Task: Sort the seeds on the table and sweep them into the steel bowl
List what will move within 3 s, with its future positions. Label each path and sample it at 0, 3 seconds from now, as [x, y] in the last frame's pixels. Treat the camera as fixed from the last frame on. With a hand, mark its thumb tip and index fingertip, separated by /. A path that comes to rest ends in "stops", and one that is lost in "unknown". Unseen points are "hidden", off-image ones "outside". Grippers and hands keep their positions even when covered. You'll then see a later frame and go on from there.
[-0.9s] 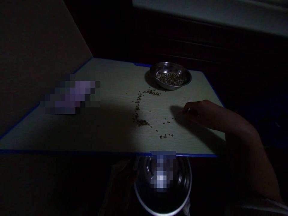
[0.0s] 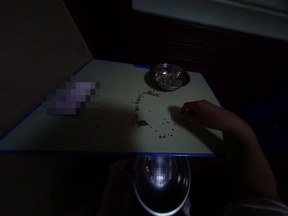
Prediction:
small clear plastic scoop: [176, 115] [170, 120]
right hand: [185, 117]/[182, 118] [176, 122]/[174, 122]

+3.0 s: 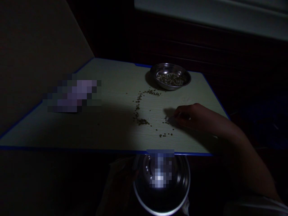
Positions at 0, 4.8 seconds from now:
small clear plastic scoop: [170, 119] [164, 123]
right hand: [176, 121]/[174, 122] [172, 125]/[170, 126]

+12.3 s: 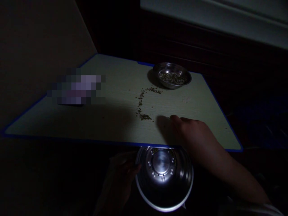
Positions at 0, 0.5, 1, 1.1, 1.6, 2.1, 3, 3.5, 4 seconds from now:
small clear plastic scoop: hidden [172, 110] [166, 121] [166, 120] [166, 118] [182, 101] [166, 121] [165, 132] [163, 138]
right hand: [178, 129]/[173, 127] [182, 111]/[175, 109] [176, 121]/[166, 117] [176, 121]/[166, 117] [174, 120]/[166, 117] [185, 103]/[182, 100] [173, 127]/[165, 123] [174, 137]/[166, 136] [171, 140]/[164, 140]

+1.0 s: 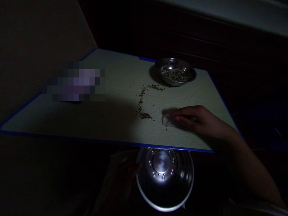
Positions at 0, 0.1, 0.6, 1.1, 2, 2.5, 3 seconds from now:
small clear plastic scoop: [167, 120] [167, 120] [168, 118] [185, 99] [168, 121] [166, 132] [164, 139]
right hand: [178, 121]/[168, 116] [178, 121]/[167, 116] [177, 119]/[167, 116] [188, 101]/[185, 98] [175, 127]/[166, 123] [176, 138]/[167, 137] [173, 141]/[165, 141]

